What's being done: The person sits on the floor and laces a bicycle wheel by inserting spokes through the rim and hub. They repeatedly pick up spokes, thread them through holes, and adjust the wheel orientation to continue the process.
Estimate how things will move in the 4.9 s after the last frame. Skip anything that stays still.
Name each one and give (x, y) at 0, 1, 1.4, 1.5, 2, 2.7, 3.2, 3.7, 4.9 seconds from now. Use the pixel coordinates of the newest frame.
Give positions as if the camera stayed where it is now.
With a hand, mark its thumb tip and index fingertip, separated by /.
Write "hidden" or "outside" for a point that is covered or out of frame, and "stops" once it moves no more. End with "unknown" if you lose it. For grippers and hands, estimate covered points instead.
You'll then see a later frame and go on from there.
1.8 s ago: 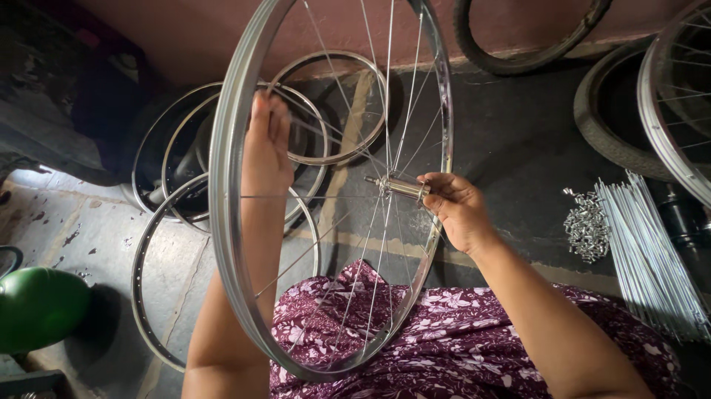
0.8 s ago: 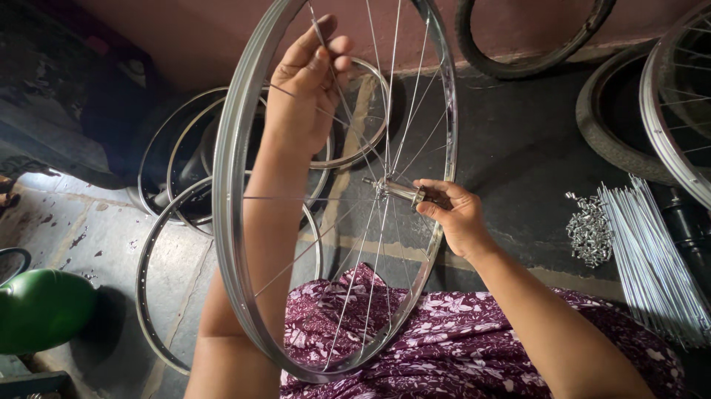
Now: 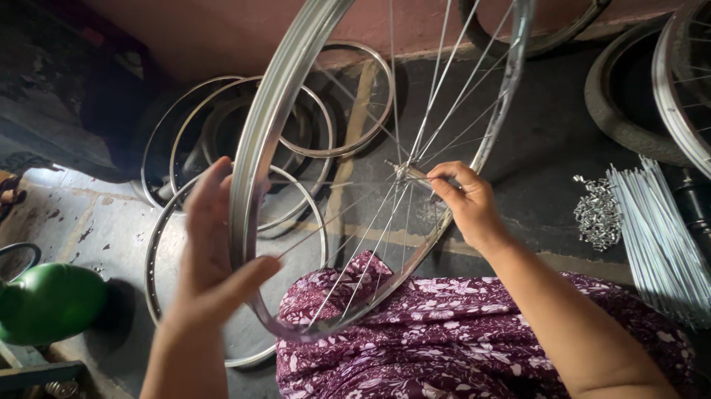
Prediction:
partly laced silver bicycle wheel: (383, 157) (410, 151) (404, 140) (407, 139) (414, 137) (415, 136) (414, 134) (412, 137) (405, 142)
thin steel spoke: hidden hidden hidden hidden (445, 76) (476, 66) (445, 69) (449, 70) (440, 72)
left hand: (269, 249)/(229, 176) (283, 185)/(254, 111) (292, 167)/(258, 102) (293, 166)/(261, 101) (310, 150)/(282, 82) (301, 148)/(276, 83) (307, 151)/(281, 86) (306, 160)/(281, 96) (306, 167)/(276, 103)
right hand: (431, 184)/(430, 180) (435, 197)/(438, 192) (441, 184)/(438, 184) (441, 174)/(434, 170) (433, 142)/(417, 134) (458, 134)/(449, 136) (434, 137)/(434, 137) (431, 140)/(436, 143) (426, 142)/(431, 141)

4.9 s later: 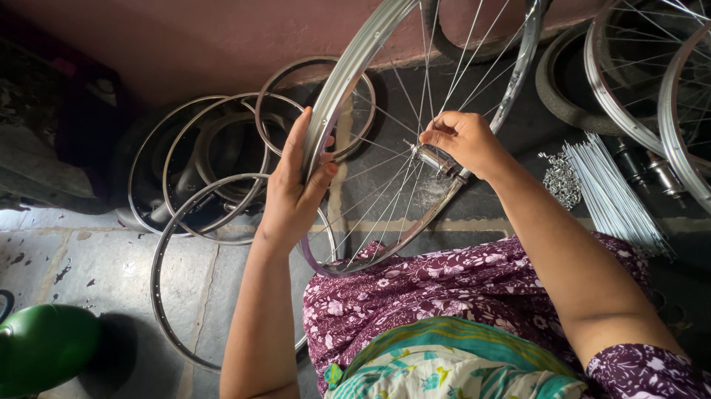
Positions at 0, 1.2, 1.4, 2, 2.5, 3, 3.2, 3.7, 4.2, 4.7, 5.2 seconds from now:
partly laced silver bicycle wheel: (420, 133) (414, 129) (414, 129) (409, 135) (405, 147) (401, 151) (404, 151) (402, 152) (375, 148) (352, 153) (363, 135)
thin steel spoke: (428, 75) (425, 79) (424, 82) (400, 101) (398, 128) (391, 154) (383, 155) hidden hidden hidden hidden
left hand: (334, 165)/(306, 111) (336, 156)/(308, 100) (344, 104)/(333, 69) (354, 85)/(355, 96) (352, 91)/(389, 102) (349, 110)/(390, 115) (350, 108)/(392, 115) (344, 110)/(386, 114) (287, 110)/(321, 108) (274, 244)/(295, 233) (310, 204)/(331, 198)
right hand: (423, 136)/(426, 136) (424, 139)/(424, 139) (425, 140)/(425, 141) (440, 146)/(432, 142) (436, 149)/(432, 143) (424, 173)/(425, 158) (409, 185)/(411, 174) (480, 168)/(479, 152) (571, 169)/(576, 161) (539, 186)/(535, 174) (545, 171)/(559, 171)

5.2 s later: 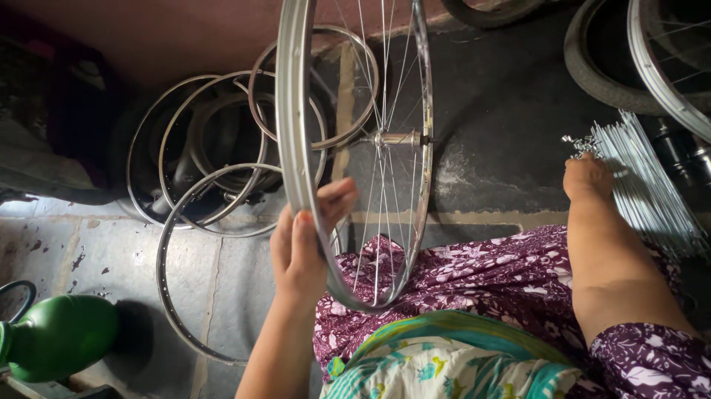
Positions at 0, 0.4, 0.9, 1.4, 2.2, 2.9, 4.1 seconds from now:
partly laced silver bicycle wheel: (359, 135) (380, 128) (407, 130) (437, 134) (422, 136) (423, 150) (421, 150)
small metal spoke nipple: hidden (568, 140) hidden hidden hidden (501, 236) (490, 230)
left hand: (302, 216)/(326, 205) (370, 174)/(391, 163) (466, 194)/(483, 183) (501, 216)/(514, 208) (486, 218)/(489, 212) (487, 215)/(498, 206) (486, 217)/(498, 206)
right hand: (566, 152)/(582, 151) (567, 138)/(567, 138) (485, 304)/(477, 295) (509, 321)/(499, 313) (515, 327)/(505, 320) (515, 239)/(515, 233) (495, 241)/(495, 236)

